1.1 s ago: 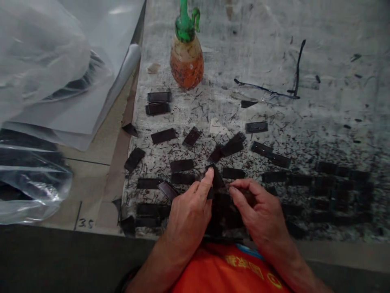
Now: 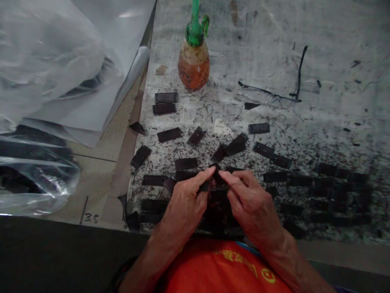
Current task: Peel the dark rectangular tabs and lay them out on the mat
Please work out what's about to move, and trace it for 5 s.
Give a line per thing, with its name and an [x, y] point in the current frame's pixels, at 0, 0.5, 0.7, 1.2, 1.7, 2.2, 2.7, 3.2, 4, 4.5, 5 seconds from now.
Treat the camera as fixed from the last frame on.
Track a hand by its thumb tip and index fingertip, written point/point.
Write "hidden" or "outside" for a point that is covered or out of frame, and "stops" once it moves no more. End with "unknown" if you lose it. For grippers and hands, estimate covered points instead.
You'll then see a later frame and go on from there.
stack of dark tabs: [204, 186] [200, 184] [201, 183] [198, 180] [205, 188] [189, 185] [182, 182] [178, 183] [148, 172] [160, 175] [165, 173]
left hand: [203, 187]/[216, 168] [204, 182]/[214, 168] [206, 181]/[215, 168] [216, 179]/[213, 170] [216, 191]/[215, 173] [203, 191]/[204, 178] [194, 183]/[199, 177] [185, 184]/[201, 178] [160, 140]/[167, 139] [168, 147]/[173, 144] [172, 150]/[176, 149]
right hand: [232, 185]/[220, 172] [239, 196]/[219, 183] [237, 195]/[217, 181] [246, 199]/[230, 186] [245, 190]/[232, 178] [239, 184]/[234, 173] [235, 177]/[234, 172] [231, 177]/[229, 174] [158, 198]/[159, 192] [172, 174]/[170, 198] [173, 177]/[173, 177]

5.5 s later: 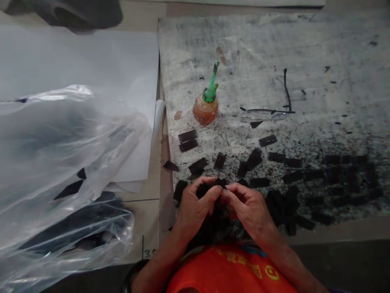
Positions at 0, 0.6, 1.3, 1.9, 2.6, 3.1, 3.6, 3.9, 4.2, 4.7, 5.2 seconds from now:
stack of dark tabs: [206, 190] [201, 179] hidden hidden hidden hidden hidden hidden hidden hidden hidden
left hand: [220, 186]/[218, 185] [213, 173]/[216, 178] [210, 169]/[218, 163] [211, 167]/[218, 159] [209, 169]/[219, 158] [207, 170]/[219, 159] [200, 175]/[208, 172] [201, 180]/[210, 175] [201, 183]/[209, 177] [202, 185]/[215, 173] [202, 183]/[209, 170]
right hand: [222, 191]/[220, 199] [227, 184]/[221, 182] [220, 174]/[216, 172] [220, 170]/[216, 168] [219, 169]/[214, 168] [229, 162]/[223, 158] [228, 162]/[220, 157] [226, 162]/[220, 157] [222, 164]/[221, 157] stops

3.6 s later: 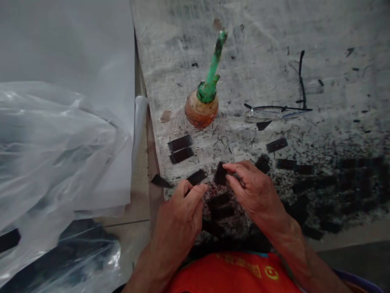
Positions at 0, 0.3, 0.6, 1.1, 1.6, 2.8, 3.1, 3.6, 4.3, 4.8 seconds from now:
left hand: [197, 195]/[207, 188] [199, 199]/[210, 190] [199, 202]/[209, 192] [200, 202]/[215, 187] [200, 200]/[208, 182] [205, 199]/[216, 182] [205, 198]/[212, 182] [203, 198]/[210, 182] [200, 190]/[207, 176] [205, 186]/[209, 177]
right hand: [231, 175]/[221, 167] [229, 175]/[221, 168] [224, 177]/[222, 168] [222, 176]/[223, 167] [220, 176]/[224, 166] [218, 171]/[224, 167] [220, 171]/[223, 166] [227, 170]/[225, 167] [220, 164]/[223, 158] [221, 167]/[222, 161]

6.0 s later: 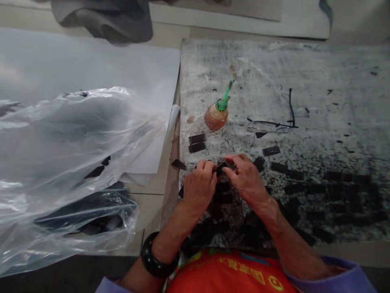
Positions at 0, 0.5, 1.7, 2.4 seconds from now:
dark rectangular tab: [220, 168] [224, 172] [225, 174] [219, 182]
left hand: [218, 174]/[214, 167] [219, 175]/[216, 167] [222, 170]/[221, 176] [216, 167]/[219, 164]
right hand: [225, 168]/[223, 159] [222, 172]/[222, 166] [228, 175]/[227, 173] [228, 181]/[222, 182]

